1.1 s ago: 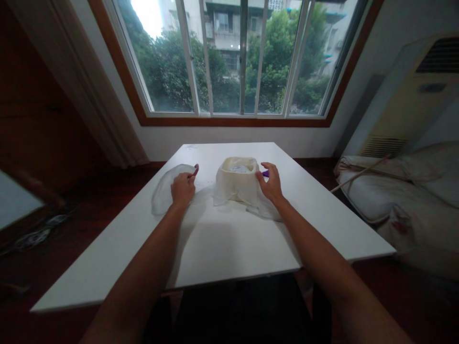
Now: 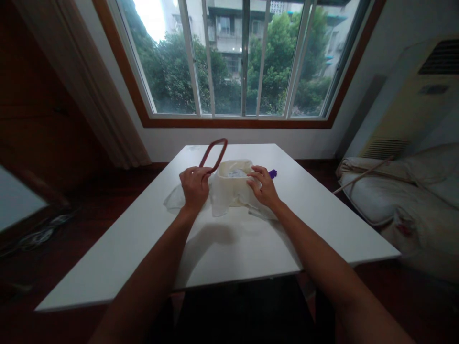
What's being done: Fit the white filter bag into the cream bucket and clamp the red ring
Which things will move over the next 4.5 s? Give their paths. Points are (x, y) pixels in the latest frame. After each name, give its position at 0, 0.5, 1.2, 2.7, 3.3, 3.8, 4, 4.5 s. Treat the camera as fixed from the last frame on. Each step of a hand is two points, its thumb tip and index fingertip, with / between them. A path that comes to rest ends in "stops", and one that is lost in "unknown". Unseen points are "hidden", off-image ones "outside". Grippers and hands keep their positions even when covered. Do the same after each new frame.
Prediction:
red ring: (213, 157) (230, 167) (231, 168) stops
left hand: (209, 173)/(210, 170) (215, 176)/(219, 172) (212, 175)/(216, 172) (222, 178)/(221, 172) (220, 178)/(226, 177) (212, 173)/(218, 168) (218, 176)/(220, 165) (217, 174)/(220, 166)
right hand: (249, 181)/(246, 176) (250, 179)/(249, 166) (250, 181)/(247, 169) (252, 177)/(248, 170) (253, 178)/(248, 167) (258, 173)/(252, 169) (256, 176)/(250, 171) (250, 179)/(247, 171)

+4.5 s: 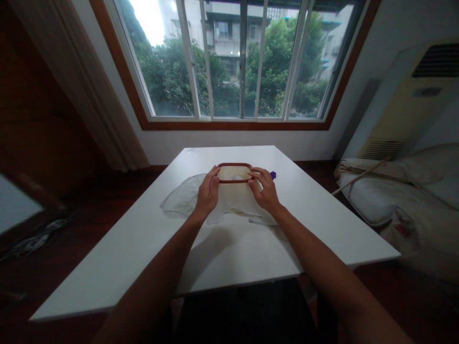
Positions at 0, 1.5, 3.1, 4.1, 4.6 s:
cream plastic bucket: (235, 189) (235, 189) (241, 185) (164, 175) (173, 170)
white filter bag: (235, 198) (235, 198) (241, 193) (169, 179) (178, 174)
red ring: (234, 172) (235, 173) (241, 173) (160, 163) (170, 159)
small purple cloth: (273, 175) (273, 175) (273, 175) (268, 177) (257, 177)
right hand: (251, 182)/(247, 174) (251, 182)/(248, 175) (245, 207)/(242, 191) (261, 185)/(264, 178) (248, 189)/(251, 184)

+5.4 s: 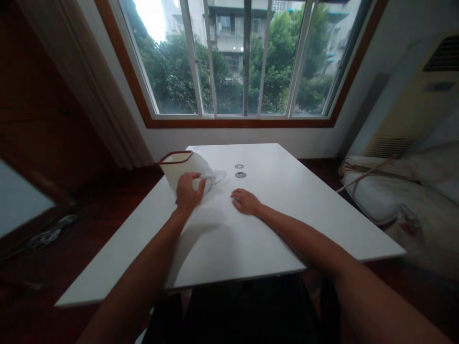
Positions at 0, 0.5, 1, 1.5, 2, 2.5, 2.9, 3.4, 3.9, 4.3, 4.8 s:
cream plastic bucket: (177, 169) (177, 169) (177, 169) (177, 169) (181, 168) (221, 155) (247, 173) (248, 180) (246, 181) (245, 180) (242, 177)
white filter bag: (184, 169) (184, 169) (184, 169) (184, 169) (193, 169) (223, 154) (247, 174) (249, 182) (247, 183) (246, 181) (244, 180)
red ring: (175, 157) (175, 157) (175, 157) (175, 157) (178, 156) (222, 151) (248, 171) (251, 176) (251, 177) (252, 174) (249, 171)
left hand: (204, 181)/(200, 177) (235, 194)/(231, 200) (236, 196)/(232, 200) (233, 190)/(229, 195) (194, 158)/(186, 164) (224, 170)/(224, 172) (243, 190)/(245, 192) (250, 196)/(234, 168) (249, 203)/(231, 171) (245, 195)/(232, 169) (243, 193)/(228, 167)
right hand: (233, 203)/(230, 199) (259, 194)/(262, 197) (259, 195)/(262, 197) (259, 194)/(262, 197) (259, 193)/(261, 197) (258, 169)/(257, 169) (263, 172)/(262, 171) (266, 175)/(263, 178) (263, 177)/(262, 182) (267, 173)/(266, 175) (251, 188)/(251, 189)

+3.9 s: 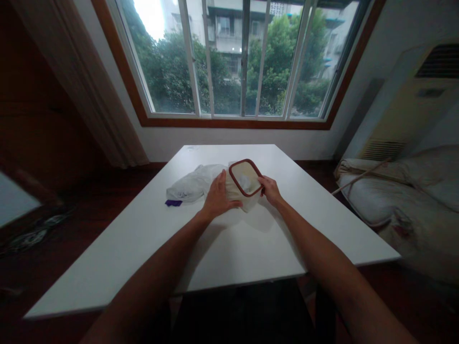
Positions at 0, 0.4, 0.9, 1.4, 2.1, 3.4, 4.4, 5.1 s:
red ring: (245, 178) (246, 175) (243, 172) (263, 157) (288, 180) stops
left hand: (243, 205)/(224, 171) (239, 197)/(225, 169) (237, 194)/(221, 168) (236, 194)/(221, 168) (235, 194)/(218, 168) (222, 201)/(217, 188) (214, 180)/(214, 174) (232, 189)/(233, 181)
right hand: (258, 178)/(257, 183) (261, 174)/(261, 176) (245, 190)/(245, 190) (272, 169)/(269, 172) (282, 186)/(283, 186) (267, 176)/(266, 177) (257, 180)/(259, 166) (245, 189)/(244, 175)

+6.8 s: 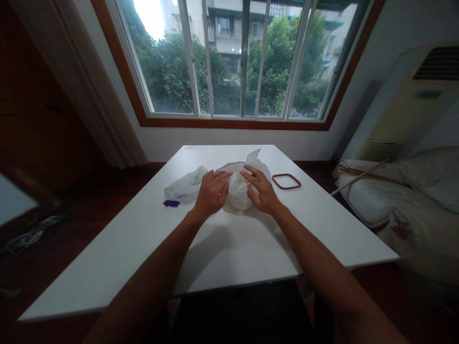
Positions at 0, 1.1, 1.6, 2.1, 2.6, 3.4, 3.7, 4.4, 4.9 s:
cream plastic bucket: (237, 192) (237, 192) (237, 192) (239, 189) (237, 194) (227, 181) (230, 184) (236, 192) (235, 190)
white filter bag: (239, 183) (235, 178) (247, 179) (254, 181) (251, 179) (243, 179) (245, 182) (255, 183) (253, 194)
left hand: (227, 187)/(236, 178) (208, 175)/(212, 175) (237, 191)/(241, 173) (232, 189)/(224, 174) (234, 202)/(236, 183) (231, 201)/(216, 163) (232, 204)/(223, 167) (238, 208)/(236, 177) (238, 209)/(231, 174)
right hand: (247, 189)/(240, 173) (247, 187)/(243, 186) (246, 188)/(242, 172) (267, 170)/(264, 167) (257, 178)/(253, 185) (266, 178)/(264, 174) (272, 174)/(270, 174) (270, 172)/(274, 163) (263, 176)/(265, 164)

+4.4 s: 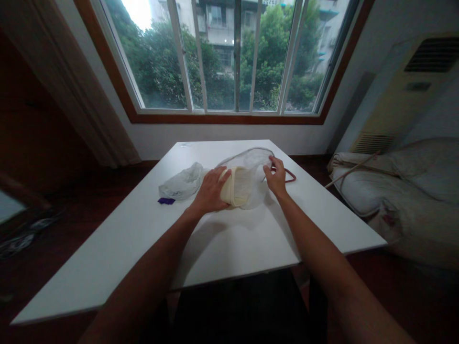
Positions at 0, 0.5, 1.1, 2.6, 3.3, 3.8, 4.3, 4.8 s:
cream plastic bucket: (231, 187) (229, 185) (219, 175) (225, 177) (216, 175) (212, 173) (207, 172) (201, 167)
white filter bag: (250, 178) (248, 188) (241, 193) (247, 190) (255, 185) (266, 186) (258, 188) (243, 186)
left hand: (233, 203)/(231, 172) (233, 204)/(225, 169) (227, 193)/(206, 163) (228, 193)/(214, 165) (228, 193)/(208, 164) (222, 186)/(191, 162) (212, 180)/(189, 165) (237, 191)/(231, 177)
right hand: (265, 166)/(268, 157) (257, 171)/(259, 158) (250, 191)/(246, 183) (233, 198)/(240, 168) (265, 164)/(259, 169) (270, 162)/(264, 165) (258, 170)/(254, 172) (237, 194)/(238, 178)

